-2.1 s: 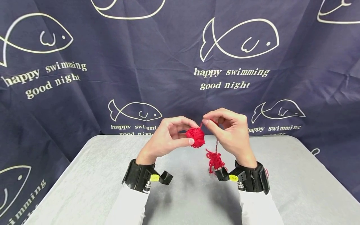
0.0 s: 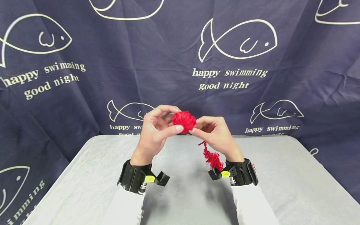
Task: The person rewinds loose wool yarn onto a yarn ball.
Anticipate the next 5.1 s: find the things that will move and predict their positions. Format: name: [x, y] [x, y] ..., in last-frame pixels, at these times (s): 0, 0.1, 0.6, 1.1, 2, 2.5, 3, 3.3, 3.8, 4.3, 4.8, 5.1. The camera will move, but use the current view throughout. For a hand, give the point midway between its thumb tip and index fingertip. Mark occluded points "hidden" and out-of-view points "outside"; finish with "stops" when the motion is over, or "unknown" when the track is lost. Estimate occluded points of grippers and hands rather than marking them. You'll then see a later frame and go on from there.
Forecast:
red yarn ball: [184, 122] [180, 116] [183, 128] [193, 141] [185, 130] [192, 141] [183, 118] [177, 116] [192, 139] [189, 124] [177, 116] [188, 133]
left hand: [179, 120] [175, 115] [182, 127] [190, 140] [184, 128] [189, 139] [178, 116] [174, 114] [191, 138] [184, 122] [174, 114] [185, 131]
right hand: [189, 131] [187, 133] [197, 127] [195, 124] [192, 129] [194, 126] [188, 134] [186, 136] [198, 123] [190, 128] [188, 131] [198, 122]

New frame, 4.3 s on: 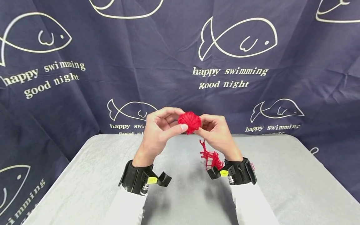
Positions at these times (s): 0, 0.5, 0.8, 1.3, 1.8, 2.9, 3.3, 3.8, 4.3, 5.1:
red yarn ball: [189, 122] [177, 114] [188, 132] [192, 132] [176, 114] [185, 122] [176, 116] [192, 144] [186, 120] [191, 137]
left hand: [184, 121] [174, 113] [185, 130] [185, 131] [172, 114] [178, 123] [173, 116] [189, 142] [179, 122] [188, 138]
right hand: [190, 127] [188, 129] [197, 121] [193, 124] [188, 132] [192, 124] [187, 132] [201, 118] [188, 129] [200, 117]

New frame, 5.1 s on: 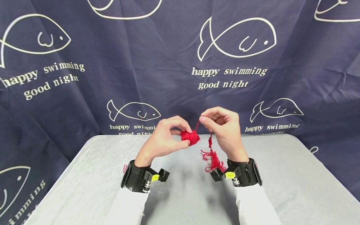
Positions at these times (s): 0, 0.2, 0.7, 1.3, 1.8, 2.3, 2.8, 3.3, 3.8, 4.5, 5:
red yarn ball: [190, 137] [195, 144] [178, 114] [184, 123] [196, 146] [180, 114] [179, 119] [197, 140] [186, 120] [189, 130] [194, 136]
left hand: [187, 138] [191, 145] [171, 116] [180, 124] [191, 145] [173, 115] [179, 118] [195, 137] [180, 119] [188, 130] [189, 134]
right hand: [200, 118] [200, 116] [187, 130] [196, 123] [198, 120] [188, 131] [193, 127] [203, 117] [190, 129] [201, 120] [194, 124]

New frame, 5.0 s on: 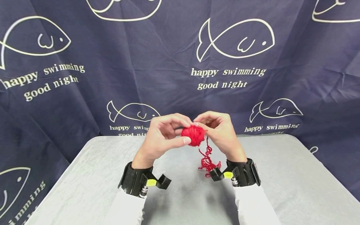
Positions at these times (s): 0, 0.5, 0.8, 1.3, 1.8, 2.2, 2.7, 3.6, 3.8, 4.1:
red yarn ball: [192, 136] [176, 113] [183, 126] [194, 141] [166, 105] [169, 112] [190, 144] [173, 111] [178, 118] [188, 135]
left hand: [188, 134] [171, 111] [182, 123] [190, 140] [159, 105] [167, 111] [188, 142] [170, 111] [176, 118] [187, 135]
right hand: [193, 124] [186, 134] [196, 122] [196, 120] [185, 130] [190, 129] [210, 112] [186, 135] [193, 127] [204, 115]

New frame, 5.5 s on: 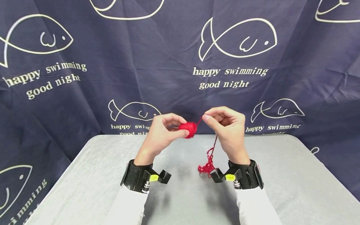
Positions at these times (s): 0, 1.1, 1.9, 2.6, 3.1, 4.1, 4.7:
red yarn ball: [188, 130] [173, 109] [192, 136] [175, 115] [187, 145] [169, 109] [190, 143]
loose tangle of red yarn: [207, 166] [196, 167] [208, 157] [206, 155] [214, 145] [213, 153] [219, 143]
left hand: [185, 128] [168, 110] [188, 133] [172, 114] [185, 142] [165, 109] [187, 140]
right hand: [203, 116] [184, 137] [195, 121] [188, 133] [209, 111] [194, 141] [207, 116]

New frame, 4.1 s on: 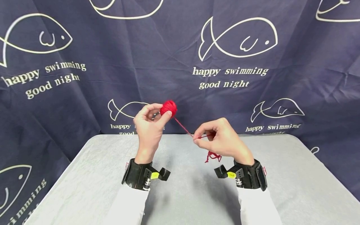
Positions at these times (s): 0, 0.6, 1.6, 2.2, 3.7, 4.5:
red yarn ball: [169, 109] [190, 143] [170, 109] [189, 143] [190, 142] [174, 112]
loose tangle of red yarn: [213, 154] [219, 143] [208, 144] [214, 140] [211, 139] [198, 150]
left hand: [165, 109] [187, 141] [166, 111] [185, 139] [186, 137] [169, 113]
right hand: [194, 141] [207, 116] [189, 133] [208, 114] [200, 118] [184, 135]

